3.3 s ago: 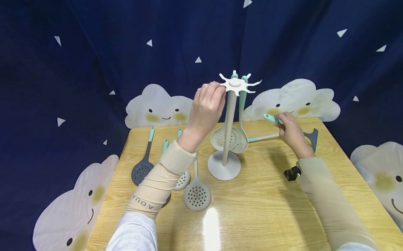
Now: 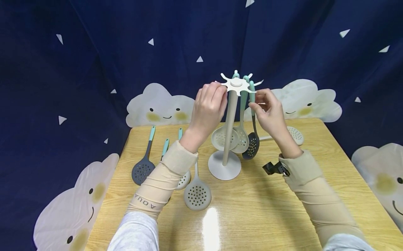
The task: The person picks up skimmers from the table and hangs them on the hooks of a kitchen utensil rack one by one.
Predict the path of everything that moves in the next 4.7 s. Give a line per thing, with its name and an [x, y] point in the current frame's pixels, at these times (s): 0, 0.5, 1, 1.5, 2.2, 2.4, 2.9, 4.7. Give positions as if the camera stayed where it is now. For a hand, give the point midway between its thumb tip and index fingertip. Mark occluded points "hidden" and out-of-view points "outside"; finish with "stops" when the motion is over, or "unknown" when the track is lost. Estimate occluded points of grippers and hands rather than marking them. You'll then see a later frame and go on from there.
right hand: [253, 99] [251, 100] [251, 100] [253, 100] [256, 115] [254, 122] [253, 133] [252, 145]

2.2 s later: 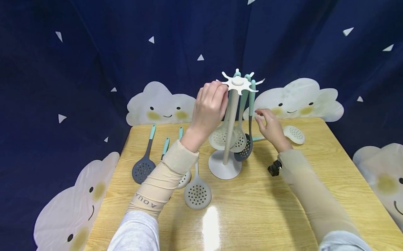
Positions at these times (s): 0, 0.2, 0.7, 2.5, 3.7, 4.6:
white skimmer with teal handle: [284, 134] [284, 134] [284, 134] [277, 138] [281, 137] [279, 127]
right hand: [257, 114] [256, 121] [254, 132] [253, 144] [257, 137] [265, 118]

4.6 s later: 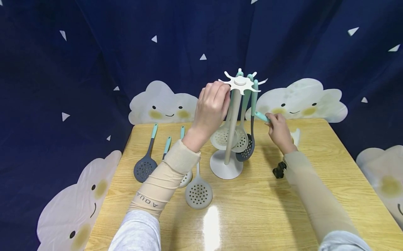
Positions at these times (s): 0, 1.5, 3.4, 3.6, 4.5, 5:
white skimmer with teal handle: [281, 128] [277, 119] [258, 129] [256, 129] [249, 129] [249, 128]
right hand: [268, 118] [275, 103] [255, 111] [254, 111] [250, 112] [254, 109]

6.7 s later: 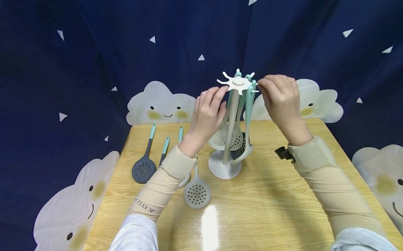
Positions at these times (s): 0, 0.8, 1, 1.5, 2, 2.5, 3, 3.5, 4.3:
left hand: [226, 94] [202, 126] [203, 137] [200, 150] [200, 153] [199, 153] [198, 153] [197, 147] [202, 145]

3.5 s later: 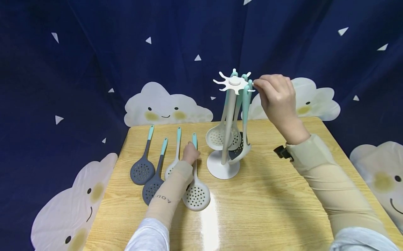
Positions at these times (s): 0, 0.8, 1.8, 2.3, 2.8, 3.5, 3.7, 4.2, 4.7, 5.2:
light gray skimmer with teal handle: [195, 172] [197, 169] [211, 159] [222, 151] [226, 142] [228, 139] [229, 139] [230, 136] [230, 134] [230, 133]
left hand: [196, 147] [200, 146] [220, 137] [229, 131] [229, 124] [232, 122] stops

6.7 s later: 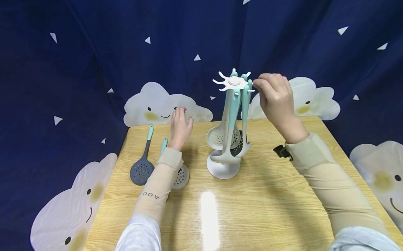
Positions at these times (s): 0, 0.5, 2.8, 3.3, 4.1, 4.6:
white skimmer with teal handle: [180, 172] [180, 172] [183, 151] [185, 146] [189, 136] [188, 137]
left hand: [190, 113] [183, 126] [188, 141] [190, 136] [195, 131] [194, 132]

